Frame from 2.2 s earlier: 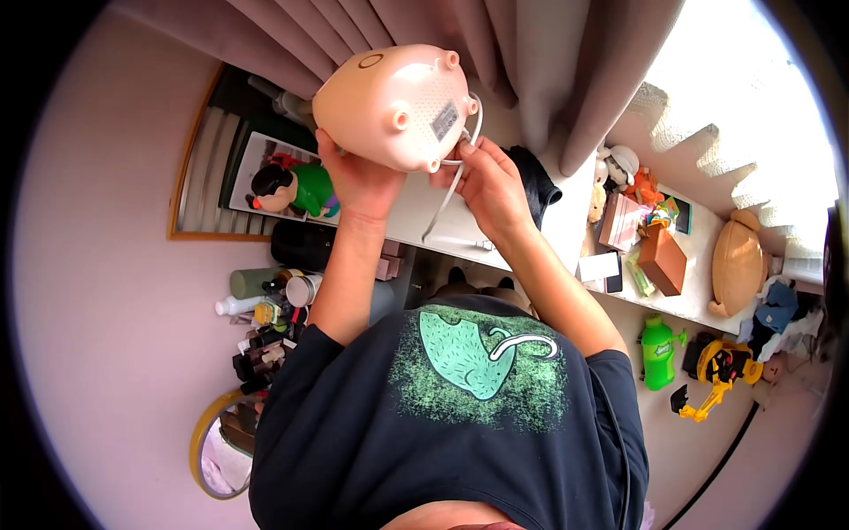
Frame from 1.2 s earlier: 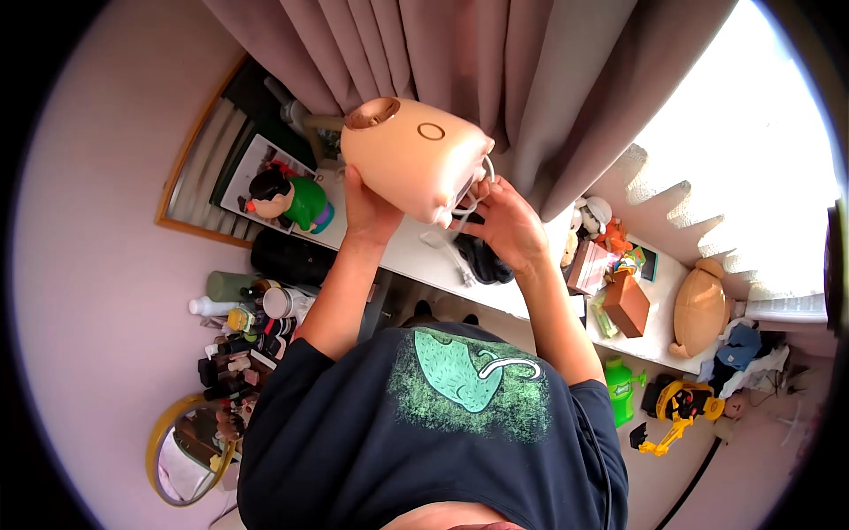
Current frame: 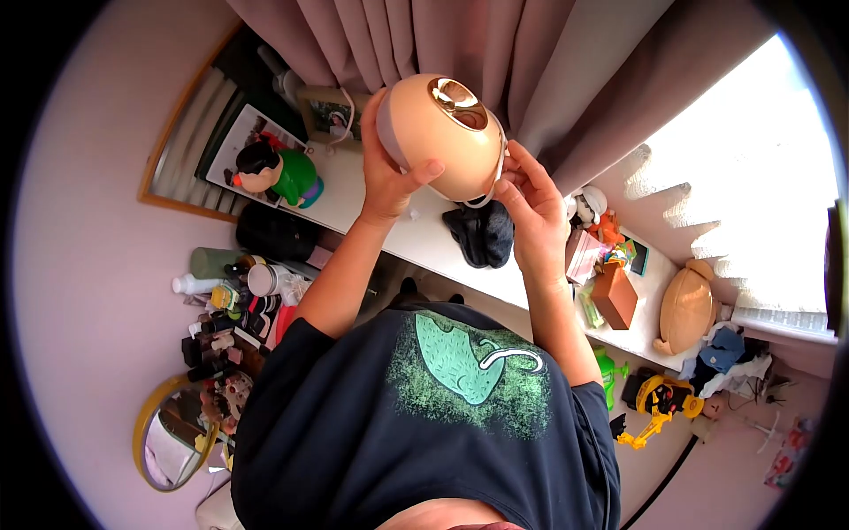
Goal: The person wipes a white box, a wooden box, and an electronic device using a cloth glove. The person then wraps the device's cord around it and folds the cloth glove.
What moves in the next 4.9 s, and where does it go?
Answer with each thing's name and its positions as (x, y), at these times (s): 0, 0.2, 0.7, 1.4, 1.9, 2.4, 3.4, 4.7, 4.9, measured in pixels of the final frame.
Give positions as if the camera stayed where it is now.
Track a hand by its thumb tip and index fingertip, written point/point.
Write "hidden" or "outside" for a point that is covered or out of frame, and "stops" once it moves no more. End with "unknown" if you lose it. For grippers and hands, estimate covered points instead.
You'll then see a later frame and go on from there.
pink electronic device with white cord: (442, 136) (451, 137) (507, 138) (521, 138) (525, 129) (534, 125) (514, 166) (487, 218) (484, 225)
left hand: (445, 159)/(386, 88) (461, 165)/(401, 88) (455, 127)/(453, 81) (470, 159)/(463, 122) (474, 171)/(469, 133) (456, 160)/(446, 146) (459, 157)/(464, 133) (439, 196)/(462, 180) (429, 202)/(454, 184)
right hand: (500, 179)/(508, 144) (497, 170)/(517, 133) (506, 176)/(537, 119) (542, 176)/(553, 120) (546, 167)/(556, 116) (545, 157)/(574, 113) (532, 200)/(545, 149) (534, 242)/(527, 183) (516, 258)/(528, 198)

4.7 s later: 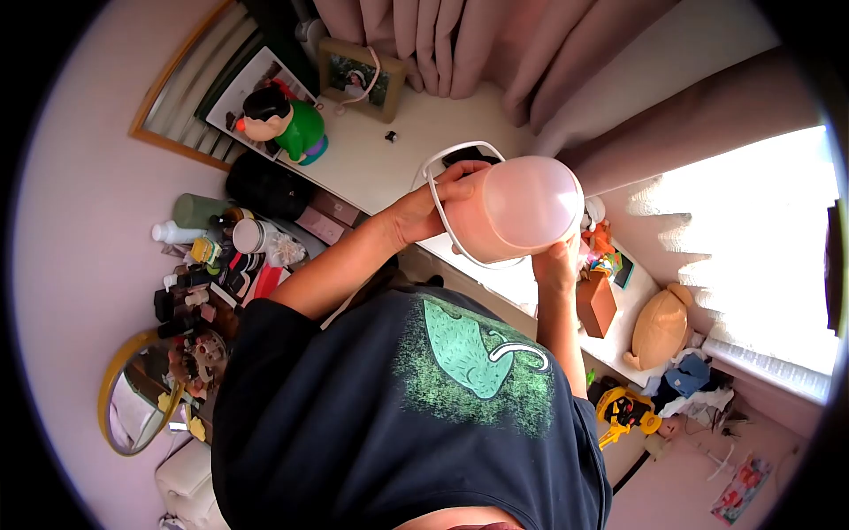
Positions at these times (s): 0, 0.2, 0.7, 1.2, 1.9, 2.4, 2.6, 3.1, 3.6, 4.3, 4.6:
pink electronic device with white cord: (515, 209) (510, 217) (492, 245) (483, 255) (475, 244) (437, 206) (440, 200) (430, 184) stops
left hand: (472, 178)/(492, 165) (459, 182)/(482, 168) (454, 190)/(489, 198) (444, 199)/(477, 207) (447, 186)/(474, 203) (425, 164)/(428, 167) (424, 158)/(427, 160) (399, 149)/(410, 145) (441, 196)/(414, 152) stops
right hand: (563, 244)/(555, 183) (542, 256)/(552, 197) (523, 182)/(517, 157) (483, 191)/(473, 201) (516, 205)/(495, 208) (467, 190)/(459, 188) (469, 187)/(461, 186) (461, 181)/(459, 176) (462, 199)/(462, 190) (459, 230)/(454, 230) (442, 253)/(443, 237)

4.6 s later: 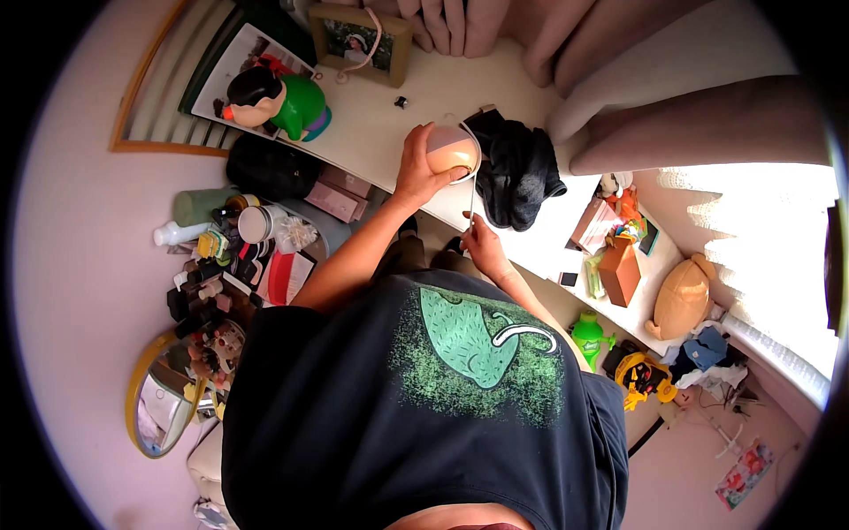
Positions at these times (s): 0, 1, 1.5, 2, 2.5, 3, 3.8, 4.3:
pink electronic device with white cord: (451, 150) (448, 160) (450, 167) stops
left hand: (462, 169)/(431, 120) (432, 193)/(426, 188) (420, 175)/(415, 164) (418, 154)/(419, 136) (441, 130)/(440, 136) (454, 136)/(451, 139) (454, 139)/(456, 144) (460, 138)/(458, 133)
right hand: (463, 229)/(465, 210) (456, 199)/(452, 188) (460, 142)/(459, 135) (463, 134)/(459, 130) (469, 125)/(464, 122) (478, 135)/(472, 125) (468, 138)/(467, 134) (465, 136)/(460, 132)

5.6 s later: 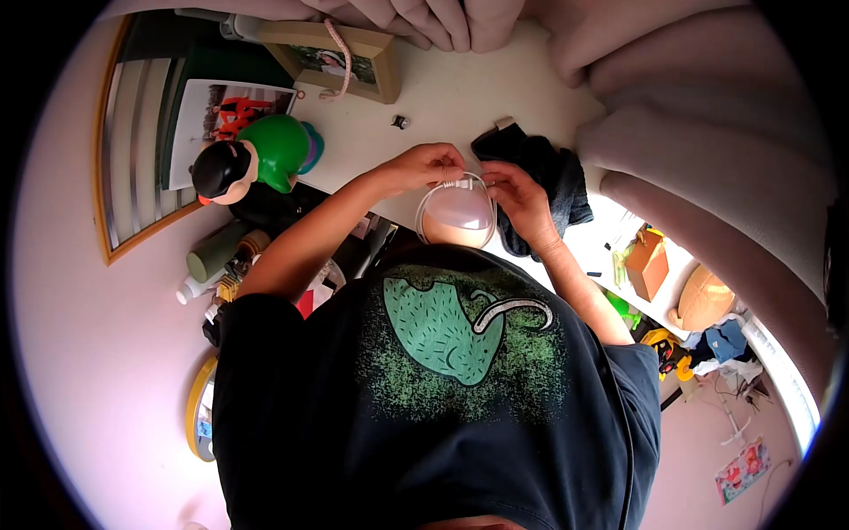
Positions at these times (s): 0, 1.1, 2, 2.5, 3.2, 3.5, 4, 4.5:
pink electronic device with white cord: (458, 215) (464, 215) (595, 319) (650, 286) (684, 262) (678, 251) stops
left hand: (459, 176)/(462, 171) (457, 257)/(438, 181) (567, 332)/(605, 280) (617, 274)/(640, 257) (609, 238)/(618, 234) (609, 238)/(617, 234) (608, 239)/(613, 236) (588, 236)/(600, 229)
right hand: (491, 188)/(485, 167) (502, 219)/(505, 184) (594, 341)/(609, 312) (654, 317)/(654, 296) (694, 271)/(687, 269) (688, 257)/(678, 256) (647, 252)/(646, 246) (607, 242)/(609, 232)

